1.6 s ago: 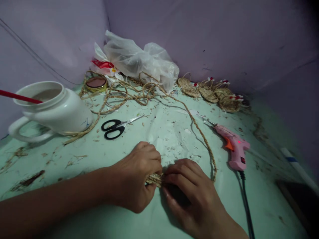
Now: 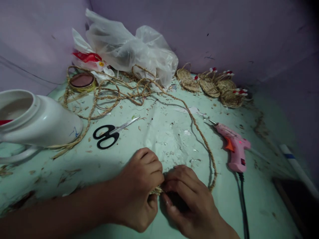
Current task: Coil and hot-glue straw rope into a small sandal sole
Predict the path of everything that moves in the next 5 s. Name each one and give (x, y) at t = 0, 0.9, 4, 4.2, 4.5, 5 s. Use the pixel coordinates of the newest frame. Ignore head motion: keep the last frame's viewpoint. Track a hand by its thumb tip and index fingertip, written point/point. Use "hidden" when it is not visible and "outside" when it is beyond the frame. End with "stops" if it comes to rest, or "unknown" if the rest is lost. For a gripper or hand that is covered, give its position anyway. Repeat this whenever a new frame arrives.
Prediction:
long straw rope: (196, 125) (211, 143) hidden (190, 123) (205, 138) (210, 142)
right hand: (168, 192)/(162, 194) (170, 197)/(169, 186) unknown

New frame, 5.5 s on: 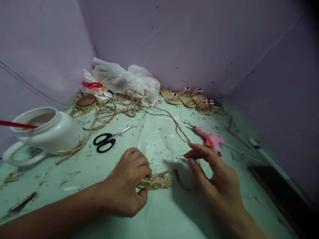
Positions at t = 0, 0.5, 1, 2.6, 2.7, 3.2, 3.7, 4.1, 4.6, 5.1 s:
coiled straw sandal sole: (154, 182) (154, 186) (154, 187) (157, 188) (157, 189) (157, 187) (151, 188) stops
black-handled scissors: (113, 137) (113, 137) (113, 137) (113, 137) (113, 137) (113, 137) (112, 137) (113, 135) (112, 137) outside
long straw rope: (180, 130) (182, 133) (181, 135) (187, 137) (187, 137) (186, 136) (184, 135) (187, 137) (193, 139) (192, 138)
left hand: (143, 187)/(149, 183) (142, 190)/(150, 187) (142, 190)/(150, 188) (145, 187)/(155, 188) (145, 188)/(155, 188) (146, 189)/(158, 184) (104, 146)/(105, 149) (109, 138)/(111, 138) (113, 143)/(107, 134) outside
right hand: (193, 159)/(189, 146) (173, 177)/(164, 180) (173, 180)/(164, 185) (170, 187)/(163, 164) (171, 185)/(163, 165) (179, 185)/(168, 169) (178, 183)/(171, 177) (187, 187)/(180, 178) (180, 182)/(174, 178) (176, 181)/(170, 181)

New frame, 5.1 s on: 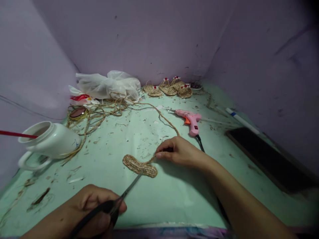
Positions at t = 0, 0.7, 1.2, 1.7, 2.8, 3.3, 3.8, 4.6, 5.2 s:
coiled straw sandal sole: (140, 167) (140, 167) (140, 167) (140, 167) (145, 167) (137, 151) (135, 148) (130, 140) (129, 141)
black-handled scissors: (118, 202) (131, 187) (131, 189) hidden (106, 134) stops
pink hot glue gun: (191, 118) (191, 118) (191, 118) (191, 118) (191, 118) (191, 118) (192, 115) (177, 127) (174, 127)
long straw rope: (165, 119) (165, 120) (165, 121) (165, 120) (164, 120) (153, 110) stops
left hand: (109, 215)/(121, 213) (143, 195)/(140, 195) (145, 199)/(139, 200) unknown
right hand: (158, 156)/(155, 158) (158, 158)/(153, 157) (158, 158)/(154, 157) (160, 159)/(155, 155) (158, 163)/(163, 171) (194, 113)/(197, 127) (187, 119)/(187, 123) (181, 135)/(175, 143) (176, 136)/(175, 144)

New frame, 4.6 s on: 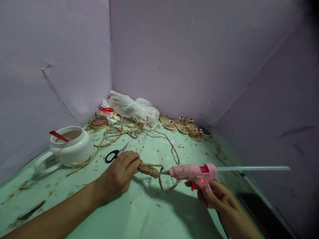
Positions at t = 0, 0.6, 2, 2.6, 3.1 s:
pink hot glue gun: (195, 173) (193, 173) (187, 174) (192, 170) hidden
left hand: (134, 168)/(142, 163) (134, 169)/(144, 165) (134, 173)/(146, 169) (135, 168)/(144, 165) (134, 168)/(143, 164)
right hand: (203, 186)/(192, 191) (199, 186)/(192, 192) (192, 187)/(187, 191) (196, 183)/(191, 188) unknown

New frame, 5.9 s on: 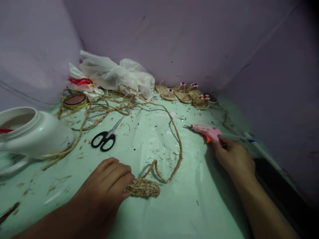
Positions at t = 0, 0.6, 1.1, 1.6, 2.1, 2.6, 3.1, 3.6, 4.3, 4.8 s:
long straw rope: (176, 129) (174, 125) (177, 122) (176, 124) (177, 127) (177, 129) (179, 135) (174, 135) stops
left hand: (123, 188)/(135, 185) (121, 190)/(135, 186) (126, 190)/(136, 188) (123, 191)/(132, 192) (124, 189)/(131, 191) (125, 186)/(134, 188) (128, 186)/(134, 184) (130, 190)/(134, 186) (132, 194)/(133, 197) (133, 194)/(136, 196)
right hand: (210, 140)/(212, 140) (165, 168)/(159, 167) (166, 169)/(151, 166) (160, 177)/(147, 182) (164, 183)/(153, 186) (167, 187)/(159, 186) (171, 191)/(162, 190) (165, 192)/(157, 192) (162, 189)/(157, 192) (160, 191)/(155, 196)

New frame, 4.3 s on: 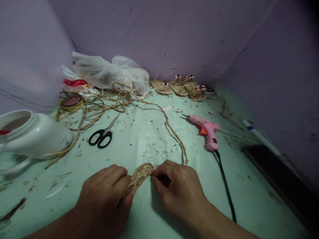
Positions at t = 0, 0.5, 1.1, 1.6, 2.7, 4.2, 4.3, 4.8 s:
coiled straw sandal sole: (138, 178) (138, 179) (139, 176) (140, 177) (132, 181) (137, 177) (134, 179) (141, 176)
long straw rope: (169, 127) (167, 126) (167, 128) (164, 127) (159, 127) (158, 125) (158, 125) (167, 129)
left hand: (129, 185)/(131, 187) (130, 185)/(133, 187) (131, 184)/(133, 188) (131, 185)/(135, 182) (126, 187)/(130, 185) (130, 189)/(134, 178) (130, 189)/(134, 171) (136, 181)/(138, 177)
right hand: (158, 179)/(154, 182) (156, 181)/(152, 186) (154, 179)/(149, 186) (153, 179)/(141, 166) (140, 184)/(133, 179) (153, 160)/(154, 133) (166, 142)/(166, 131) (164, 178)/(160, 178)

